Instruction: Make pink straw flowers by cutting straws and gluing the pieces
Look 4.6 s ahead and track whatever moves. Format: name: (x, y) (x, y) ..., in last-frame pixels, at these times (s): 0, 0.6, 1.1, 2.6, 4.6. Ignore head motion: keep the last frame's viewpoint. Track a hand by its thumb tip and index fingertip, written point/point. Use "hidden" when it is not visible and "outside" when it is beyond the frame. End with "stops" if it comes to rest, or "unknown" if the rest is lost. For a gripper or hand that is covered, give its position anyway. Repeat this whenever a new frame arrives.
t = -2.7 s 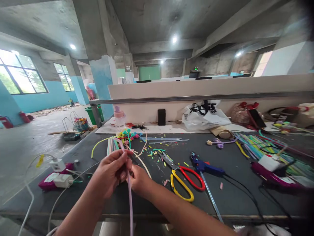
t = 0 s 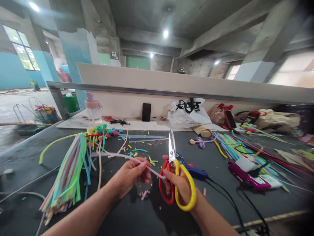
pink fuzzy straw (pipe cleaner): (130, 158) (127, 155) (110, 150) (97, 162) (85, 149)
red and yellow scissors: (175, 170) (166, 172) (179, 170) (165, 182) (164, 179)
left hand: (147, 163)/(150, 167) (150, 165)/(150, 169) (135, 153)/(134, 153) (135, 154)/(134, 153) (123, 148)/(121, 147)
right hand: (164, 168)/(164, 157) (157, 177)/(158, 161) (168, 168)/(167, 156) (159, 176)/(153, 177) (157, 173)/(152, 175)

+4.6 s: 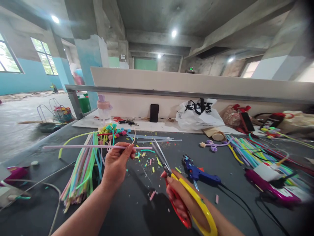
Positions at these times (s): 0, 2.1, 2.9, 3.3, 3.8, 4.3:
pink fuzzy straw (pipe cleaner): (99, 147) (107, 157) (113, 161) (113, 162) (113, 158) (118, 145)
red and yellow scissors: (175, 181) (171, 183) stops
left hand: (133, 148)/(131, 147) (140, 152)/(139, 151) (145, 155)/(144, 154) (146, 156)/(146, 155) (141, 153)/(141, 152) (128, 145)/(128, 145)
right hand: (166, 175)/(161, 176) (161, 179)/(159, 179) (162, 181)/(157, 179) (161, 181)/(155, 180) unknown

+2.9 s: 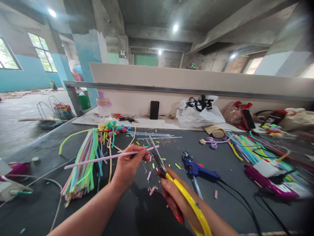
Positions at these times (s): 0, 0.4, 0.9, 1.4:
pink fuzzy straw (pipe cleaner): (113, 157) (114, 157) (113, 154) (118, 141)
left hand: (145, 151)/(144, 150) (146, 152)/(146, 151) (141, 149)/(141, 148) (128, 141)/(129, 141)

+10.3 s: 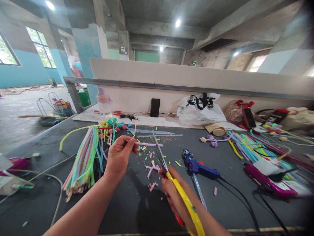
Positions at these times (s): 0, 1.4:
left hand: (135, 140)/(134, 142) (146, 148)/(144, 150)
right hand: (162, 177)/(160, 175) (162, 184)/(157, 174)

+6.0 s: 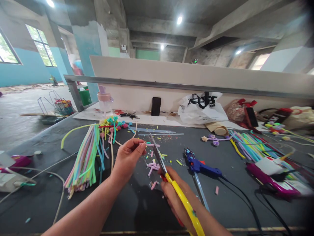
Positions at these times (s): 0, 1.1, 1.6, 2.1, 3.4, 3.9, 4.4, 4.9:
left hand: (145, 145)/(145, 143) (148, 149)/(148, 152) (149, 148)/(148, 152) (147, 146)/(147, 150) (147, 147)/(145, 151) (147, 146)/(147, 152) (145, 144)/(144, 149) (148, 146)/(147, 152)

